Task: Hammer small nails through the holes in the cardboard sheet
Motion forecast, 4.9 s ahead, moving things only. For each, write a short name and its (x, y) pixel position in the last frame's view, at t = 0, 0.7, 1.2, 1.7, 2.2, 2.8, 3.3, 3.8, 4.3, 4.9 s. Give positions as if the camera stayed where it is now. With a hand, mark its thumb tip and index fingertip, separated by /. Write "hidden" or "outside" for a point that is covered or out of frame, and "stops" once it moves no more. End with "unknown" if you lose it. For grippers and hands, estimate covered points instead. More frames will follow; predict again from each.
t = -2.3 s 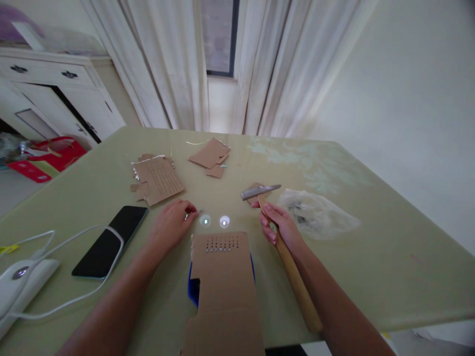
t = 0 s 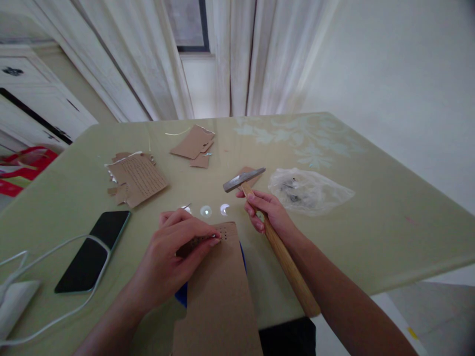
wooden-handled hammer: (270, 234) (269, 234) (273, 244) (320, 333) (303, 343) (303, 334) outside (312, 349) (303, 333) (280, 232)
left hand: (214, 238)/(217, 238) (216, 239)/(220, 240) (221, 238)/(224, 240) (223, 237)/(226, 241) (222, 239)/(224, 242) (232, 251)/(230, 227) (223, 237)/(235, 234) (225, 238)/(233, 234) (234, 255)/(229, 228) (180, 199)/(183, 197)
right hand: (246, 194)/(237, 196) (245, 195)/(236, 199) (248, 201)/(236, 205) (250, 251)/(280, 292) (240, 255)/(268, 295) (252, 258)/(270, 289) (233, 252)/(269, 295) (252, 254)/(276, 296) (243, 249)/(265, 286) (247, 186)/(237, 189)

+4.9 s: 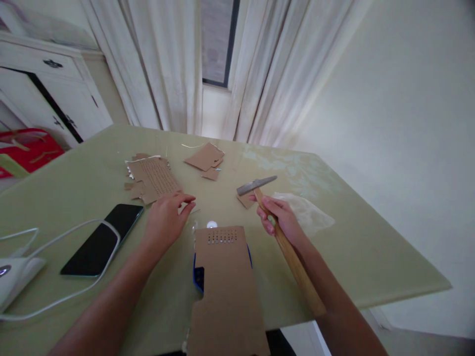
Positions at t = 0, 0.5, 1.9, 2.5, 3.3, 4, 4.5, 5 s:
wooden-handled hammer: (282, 240) (277, 250) (268, 253) (265, 255) (355, 313) (330, 321) (317, 319) (311, 309)
small metal nail: (194, 211) (198, 202) (237, 240) (240, 241) (240, 235) (241, 235) hidden hidden
left hand: (195, 204)/(196, 203) (197, 203)/(199, 200) (227, 238)/(235, 240) (231, 239)/(239, 242) (238, 238)/(242, 240) (237, 239)/(240, 245) (243, 251)/(242, 233) (239, 251)/(236, 213)
right hand: (261, 199)/(248, 202) (257, 207)/(243, 210) (247, 217)/(237, 222) (243, 221)/(234, 228) (294, 232)/(302, 265) (270, 244)/(285, 274) (265, 247)/(276, 278) (265, 241)/(272, 270)

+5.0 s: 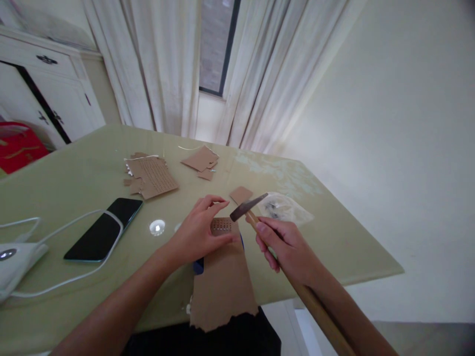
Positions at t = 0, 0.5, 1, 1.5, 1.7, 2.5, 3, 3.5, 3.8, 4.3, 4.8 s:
wooden-handled hammer: (288, 272) (275, 273) (266, 270) (263, 220) (258, 228) (254, 229) (250, 228) (251, 230) (251, 230) (250, 230) (251, 222)
perforated cardboard sheet with red back: (222, 276) (222, 276) (222, 276) (222, 276) (225, 267) (179, 247) (146, 249) (155, 255) (156, 256) (156, 260) (162, 262)
left hand: (232, 237)/(230, 206) (229, 248)/(224, 228) (228, 247)/(226, 232) (227, 226)/(221, 227) (225, 221)/(221, 220) (196, 193)/(195, 200) (189, 184)/(184, 212) (181, 180)/(179, 213) (181, 181)/(180, 212) (181, 184)/(178, 215) (173, 179)/(179, 212)
right hand: (255, 224)/(260, 249) (240, 226)/(248, 251) (234, 226)/(241, 253) (252, 183)/(241, 188) (246, 190)/(237, 193) (243, 204)/(241, 196) (240, 207)/(239, 198) (241, 207)/(240, 200) (241, 207)/(240, 202) (241, 207)/(240, 204) (239, 202)/(236, 195)

